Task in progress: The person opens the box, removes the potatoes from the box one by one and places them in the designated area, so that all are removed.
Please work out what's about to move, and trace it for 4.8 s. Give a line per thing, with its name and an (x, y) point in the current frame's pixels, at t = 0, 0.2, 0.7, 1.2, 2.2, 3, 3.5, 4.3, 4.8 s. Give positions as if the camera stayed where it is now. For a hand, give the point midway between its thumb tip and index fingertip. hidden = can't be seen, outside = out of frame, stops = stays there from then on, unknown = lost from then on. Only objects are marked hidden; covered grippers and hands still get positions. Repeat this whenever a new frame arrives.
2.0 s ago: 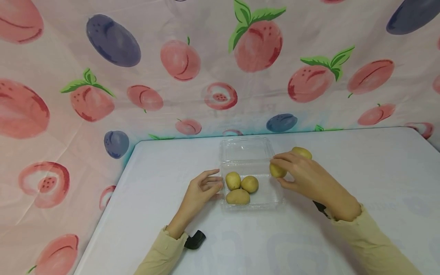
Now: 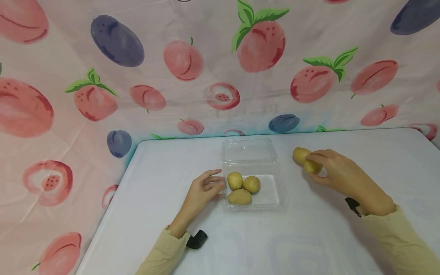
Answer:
round yellow potato: (312, 166) (315, 166) (320, 166) stops
right hand: (309, 168) (312, 168) (317, 168) (319, 169) (317, 166) (312, 162) (305, 165) (288, 170) (277, 172)

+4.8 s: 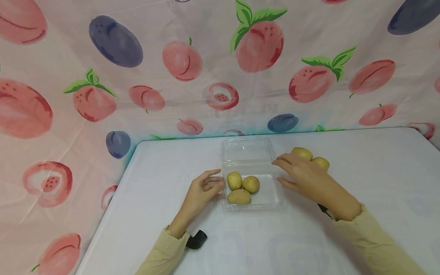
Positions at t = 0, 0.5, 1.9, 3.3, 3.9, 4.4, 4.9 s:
round yellow potato: (251, 184) (251, 184) (250, 185) (257, 179) (268, 174) (272, 172) (277, 169)
right hand: (276, 172) (267, 175) (253, 184) (258, 182) (268, 176) (273, 175) (278, 172)

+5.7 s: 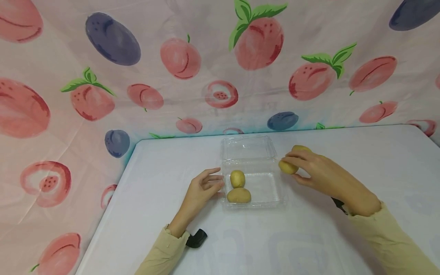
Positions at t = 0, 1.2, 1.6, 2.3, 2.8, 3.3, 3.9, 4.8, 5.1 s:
round yellow potato: (288, 167) (299, 172) (301, 172) stops
right hand: (289, 169) (300, 174) (302, 175) (304, 173) (302, 172) (295, 170) (283, 171) (265, 176) (259, 179)

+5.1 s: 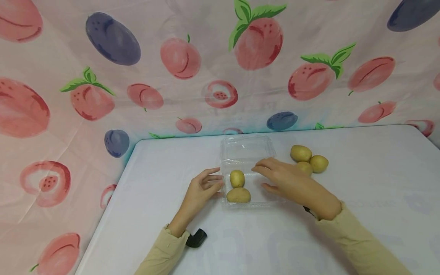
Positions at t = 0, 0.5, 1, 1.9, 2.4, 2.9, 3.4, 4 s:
oblong yellow potato: (239, 196) (239, 196) (239, 196) (237, 196) (237, 196) (238, 196) (243, 192) (253, 185)
right hand: (259, 179) (251, 183) (242, 189) (236, 198) (238, 198) (240, 197) (246, 191) (255, 185)

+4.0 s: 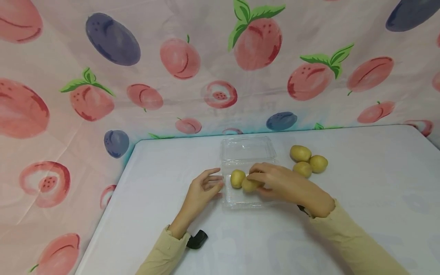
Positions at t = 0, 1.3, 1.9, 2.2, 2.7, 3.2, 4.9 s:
oblong yellow potato: (252, 185) (277, 174) (286, 174) (290, 173) (299, 174) (306, 176) (315, 181)
right hand: (254, 185) (278, 176) (287, 176) (291, 175) (296, 176) (306, 178) (315, 183)

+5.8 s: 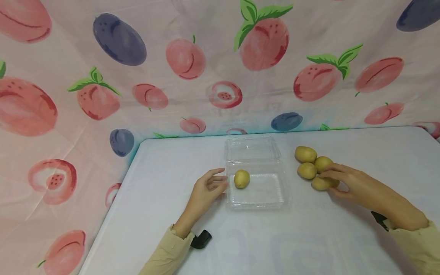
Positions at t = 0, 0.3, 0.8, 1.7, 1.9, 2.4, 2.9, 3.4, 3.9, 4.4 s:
right hand: (325, 185) (325, 185) (320, 184) (304, 178) (298, 176) (285, 175) (275, 177) (266, 177) (257, 177) (250, 178)

